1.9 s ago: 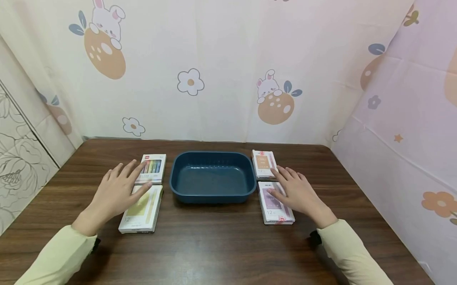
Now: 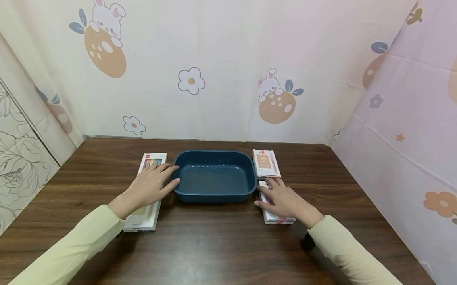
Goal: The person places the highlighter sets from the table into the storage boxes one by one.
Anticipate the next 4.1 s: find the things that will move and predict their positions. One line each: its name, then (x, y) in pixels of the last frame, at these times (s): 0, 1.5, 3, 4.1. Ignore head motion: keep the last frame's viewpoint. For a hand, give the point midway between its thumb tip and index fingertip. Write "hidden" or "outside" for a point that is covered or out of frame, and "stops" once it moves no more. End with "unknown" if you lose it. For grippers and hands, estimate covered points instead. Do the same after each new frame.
purple-label highlighter box: (276, 203) (276, 201) (260, 171) (236, 168)
right hand: (263, 196) (266, 193) (248, 167) (225, 164)

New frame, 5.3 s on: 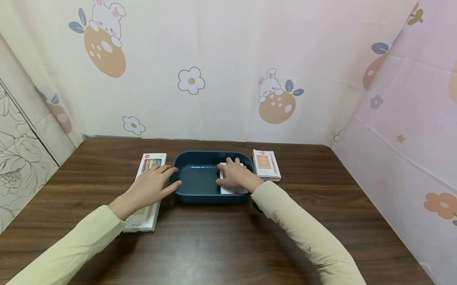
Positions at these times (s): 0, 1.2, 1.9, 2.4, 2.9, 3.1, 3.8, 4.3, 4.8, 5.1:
right hand: (222, 175) (222, 174) (227, 164) (238, 156) (253, 151) (259, 150) (265, 152) stops

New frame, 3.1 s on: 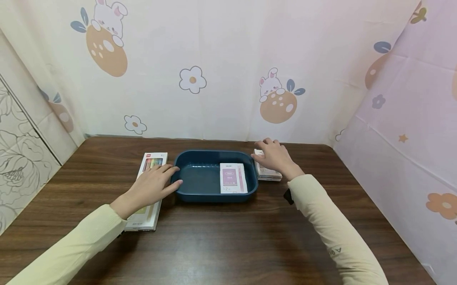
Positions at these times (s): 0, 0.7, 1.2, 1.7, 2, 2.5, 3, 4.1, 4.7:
orange-label highlighter box: (268, 165) (268, 165) (268, 165) (268, 164) (268, 164) (268, 164) (269, 163) (269, 159) (254, 164)
right hand: (261, 150) (266, 152) (265, 154) (265, 154) (264, 155) (264, 155) (266, 153) (265, 148) (248, 153)

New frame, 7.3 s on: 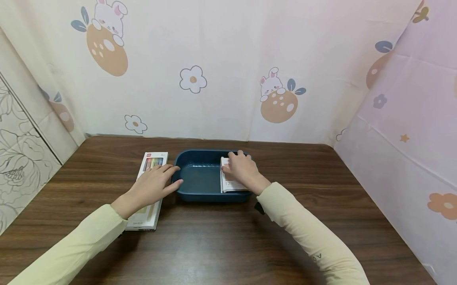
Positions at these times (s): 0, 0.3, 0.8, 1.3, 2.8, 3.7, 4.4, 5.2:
left hand: (186, 176) (187, 176) (186, 176) (186, 176) (169, 191) (172, 194) (171, 194) (167, 184)
right hand: (233, 163) (239, 156) (251, 155) (255, 164) stops

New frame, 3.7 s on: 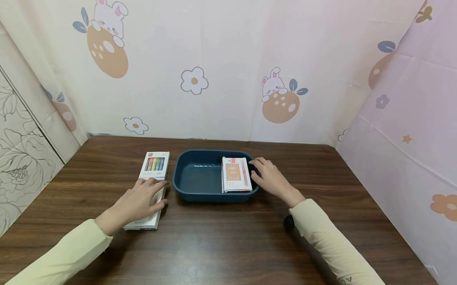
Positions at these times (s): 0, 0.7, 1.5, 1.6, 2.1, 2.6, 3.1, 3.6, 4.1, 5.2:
yellow-label highlighter box: (145, 206) (145, 206) (143, 196) (142, 192) (155, 182) (176, 173) (191, 164) (196, 168) (199, 174) (198, 177)
left hand: (172, 193) (171, 193) (167, 183) (167, 179) (181, 170) (201, 164) (215, 152) (219, 155) (221, 163) (221, 170)

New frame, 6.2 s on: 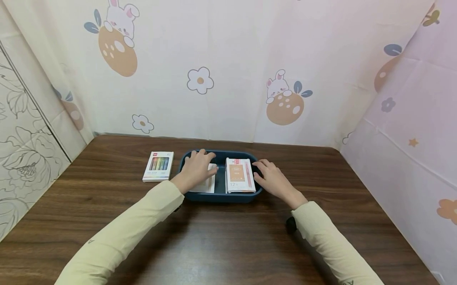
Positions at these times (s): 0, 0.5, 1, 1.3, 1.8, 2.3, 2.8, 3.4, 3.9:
multicolor highlighter box: (159, 166) (159, 166) (159, 166) (159, 166) (159, 166) (158, 165) (159, 165) (157, 163) (162, 155)
left hand: (223, 163) (209, 152) (186, 145) (179, 149) (176, 158) (176, 160) (176, 160) (175, 156) (180, 149)

